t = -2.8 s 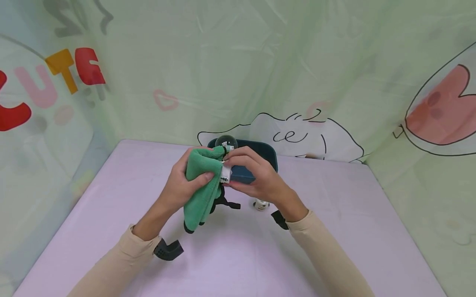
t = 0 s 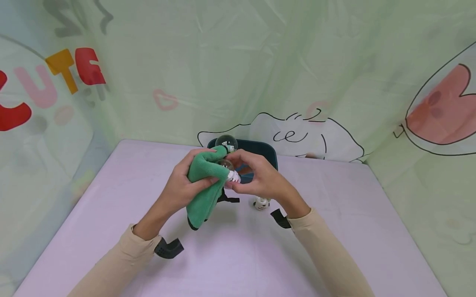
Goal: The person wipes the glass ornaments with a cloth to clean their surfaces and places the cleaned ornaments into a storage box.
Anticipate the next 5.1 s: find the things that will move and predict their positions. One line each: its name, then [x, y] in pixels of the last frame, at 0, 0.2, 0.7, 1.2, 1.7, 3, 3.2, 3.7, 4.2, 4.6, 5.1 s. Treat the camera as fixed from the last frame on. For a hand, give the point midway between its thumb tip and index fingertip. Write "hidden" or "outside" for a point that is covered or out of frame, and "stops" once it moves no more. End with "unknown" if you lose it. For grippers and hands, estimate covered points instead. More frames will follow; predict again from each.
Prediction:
green cleaning cloth: [205, 185] [205, 184] [203, 185] [195, 187] [187, 192] [165, 199] [165, 199] [175, 197] [180, 195] [182, 190] [189, 187]
small snow globe with red figure: [231, 172] [231, 172] [229, 171] [236, 164] [245, 156] stops
left hand: [227, 165] [226, 164] [224, 164] [216, 167] [209, 172] [186, 178] [186, 179] [195, 178] [201, 176] [202, 172] [210, 169]
right hand: [237, 173] [237, 172] [239, 170] [245, 164] [253, 156] [255, 155] [254, 158] [254, 156] [261, 153] [265, 154] [266, 178]

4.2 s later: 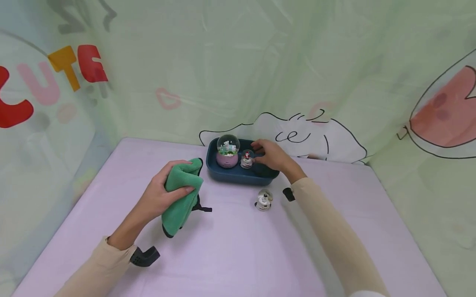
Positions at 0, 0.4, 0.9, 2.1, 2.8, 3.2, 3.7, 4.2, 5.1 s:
green cleaning cloth: [181, 195] [184, 190] [191, 187] [205, 187] [204, 189] [203, 189] [211, 185] [219, 190] [214, 187]
small snow globe with white figure: [263, 200] [263, 200] [263, 200] [263, 198] [265, 193] [262, 184] [248, 178] [239, 177] [233, 173]
left hand: [203, 176] [204, 172] [212, 169] [228, 170] [227, 173] [226, 171] [232, 168] [241, 169] [238, 169]
right hand: [263, 153] [267, 154] [268, 179] [271, 201] [266, 191] [264, 182] [252, 177] [245, 176] [244, 176]

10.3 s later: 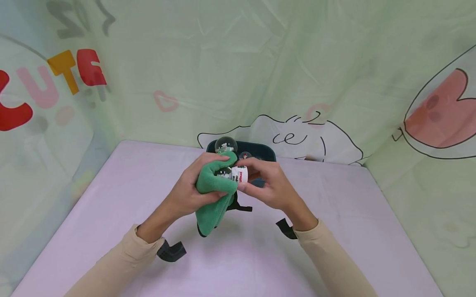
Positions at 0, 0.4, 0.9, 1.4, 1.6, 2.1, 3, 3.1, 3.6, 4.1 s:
left hand: [238, 177] [237, 175] [235, 172] [234, 168] [234, 166] [234, 166] [236, 176] stops

